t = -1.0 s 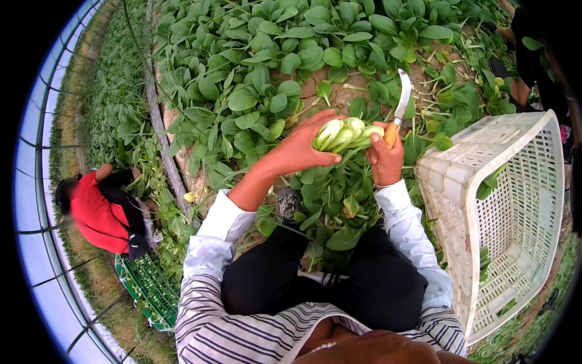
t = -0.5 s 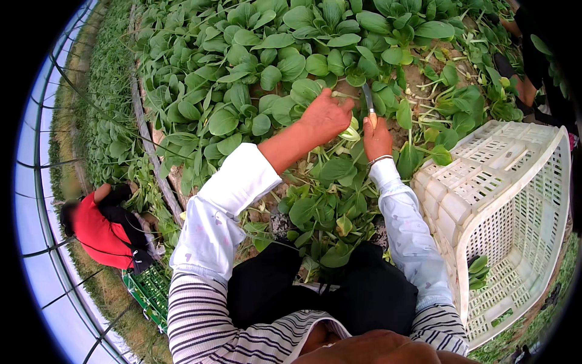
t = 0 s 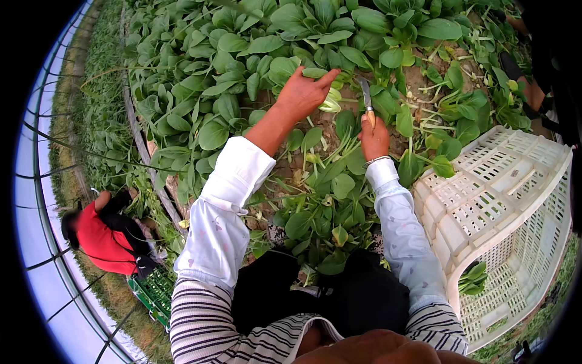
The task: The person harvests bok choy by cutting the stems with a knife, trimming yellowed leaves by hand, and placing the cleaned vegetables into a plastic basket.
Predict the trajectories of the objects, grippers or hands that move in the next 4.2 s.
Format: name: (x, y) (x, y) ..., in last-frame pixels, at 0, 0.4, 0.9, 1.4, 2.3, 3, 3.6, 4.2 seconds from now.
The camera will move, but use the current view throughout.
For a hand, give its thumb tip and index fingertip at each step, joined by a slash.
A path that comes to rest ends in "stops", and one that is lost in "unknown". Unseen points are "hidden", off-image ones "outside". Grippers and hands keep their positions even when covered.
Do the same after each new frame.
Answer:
curved knife with orange handle: (367, 103) (366, 99) (357, 117) (435, 142) (392, 131) (386, 114) (408, 107) (422, 120)
bunch of bok choy: (326, 100) (325, 97) (328, 106) (315, 205) (423, 115) (360, 107) (347, 147) (337, 200)
left hand: (314, 91)/(330, 77) (311, 91)/(325, 78) (313, 119)/(326, 98) (310, 232)/(332, 187) (399, 123)/(420, 98) (344, 119)/(356, 96) (327, 165)/(353, 129) (316, 217)/(349, 177)
right hand: (363, 118)/(367, 123) (360, 111)/(363, 111) (353, 125)/(361, 125) (393, 161)/(398, 155) (387, 133)/(385, 136) (379, 125)/(385, 129) (400, 125)/(388, 124) (395, 142)/(397, 132)

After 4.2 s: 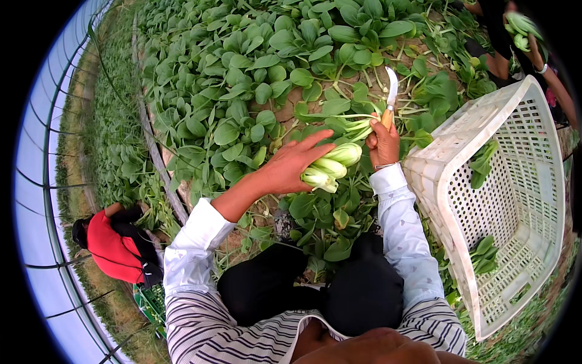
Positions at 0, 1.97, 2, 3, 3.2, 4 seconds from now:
curved knife with orange handle: (390, 100) (344, 99) (338, 113) (344, 99) (342, 109) hidden
bunch of bok choy: (327, 167) (312, 88) (309, 95) (313, 88) (315, 95) (257, 184)
left hand: (312, 185)/(334, 145) (307, 101)/(304, 97) (304, 106)/(303, 101) (311, 98)/(307, 94) (311, 107)/(307, 101) (248, 207)/(258, 154)
right hand: (371, 121)/(373, 115) (343, 118)/(350, 115) (343, 124)/(349, 120) (346, 116)/(353, 111) (345, 124)/(352, 120) (370, 127)/(353, 119)

